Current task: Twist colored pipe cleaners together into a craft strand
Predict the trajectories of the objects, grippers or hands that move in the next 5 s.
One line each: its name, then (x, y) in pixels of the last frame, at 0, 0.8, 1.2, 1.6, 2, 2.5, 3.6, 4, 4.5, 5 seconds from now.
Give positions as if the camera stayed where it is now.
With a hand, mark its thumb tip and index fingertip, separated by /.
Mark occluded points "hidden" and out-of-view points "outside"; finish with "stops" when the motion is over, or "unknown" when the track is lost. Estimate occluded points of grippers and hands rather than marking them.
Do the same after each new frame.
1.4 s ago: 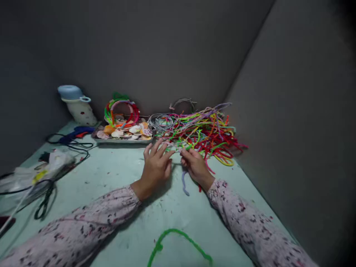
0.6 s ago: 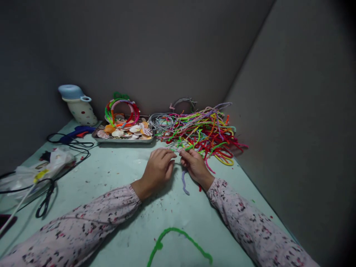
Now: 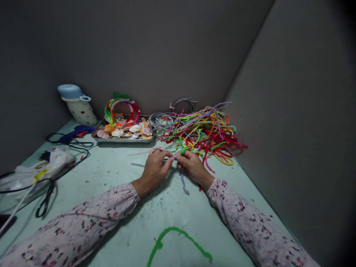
pale pink pipe cleaner: (156, 151) (149, 160) (151, 158) (149, 160) (148, 160) (149, 156) (152, 156) (154, 158) (152, 153) (155, 152)
right hand: (177, 156)/(175, 157) (176, 158)/(175, 158) (176, 157)/(175, 158) (176, 158)/(174, 159) (177, 157)/(175, 158) (175, 158)/(174, 159) (183, 150)/(179, 155) stops

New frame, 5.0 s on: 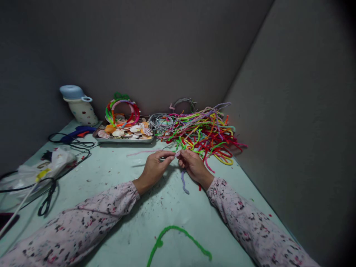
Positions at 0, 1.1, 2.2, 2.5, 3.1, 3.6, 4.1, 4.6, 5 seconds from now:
pale pink pipe cleaner: (155, 152) (159, 154) (159, 154) (159, 154) (168, 156) (169, 155) stops

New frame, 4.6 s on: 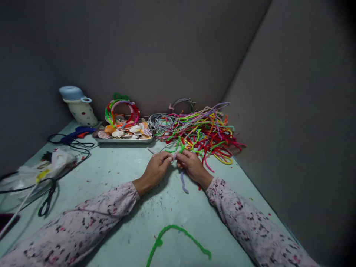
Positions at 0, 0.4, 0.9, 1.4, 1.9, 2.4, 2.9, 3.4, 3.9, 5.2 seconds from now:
left hand: (172, 157)/(175, 160) (173, 159)/(176, 159) (172, 159)/(174, 158) (172, 159)/(175, 157) (173, 160)/(176, 159) (173, 161)/(175, 158) (173, 161)/(176, 159) (174, 164)/(178, 152) (171, 161)/(176, 157) (172, 158)/(174, 156)
right hand: (177, 154)/(176, 157) (178, 154)/(178, 157) (178, 153)/(178, 158) (178, 153)/(178, 158) (178, 154)/(177, 158) (178, 154)/(177, 158) (183, 149)/(181, 152) (185, 147)/(184, 150) (184, 148)/(183, 151) (178, 153)/(177, 158)

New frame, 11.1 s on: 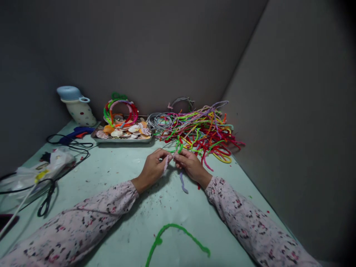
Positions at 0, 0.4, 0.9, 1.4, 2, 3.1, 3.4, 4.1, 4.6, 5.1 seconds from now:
pale pink pipe cleaner: (166, 162) (169, 163) (168, 164) (167, 164) (156, 169) (152, 165) (152, 160) (152, 153) (152, 152) (156, 148)

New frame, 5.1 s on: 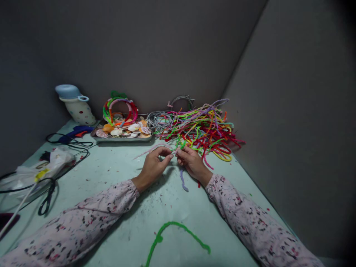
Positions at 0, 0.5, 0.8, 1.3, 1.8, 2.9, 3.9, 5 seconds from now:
pale pink pipe cleaner: (156, 147) (155, 148) (155, 148) (156, 149) (156, 150) (164, 155) (169, 154) (171, 155)

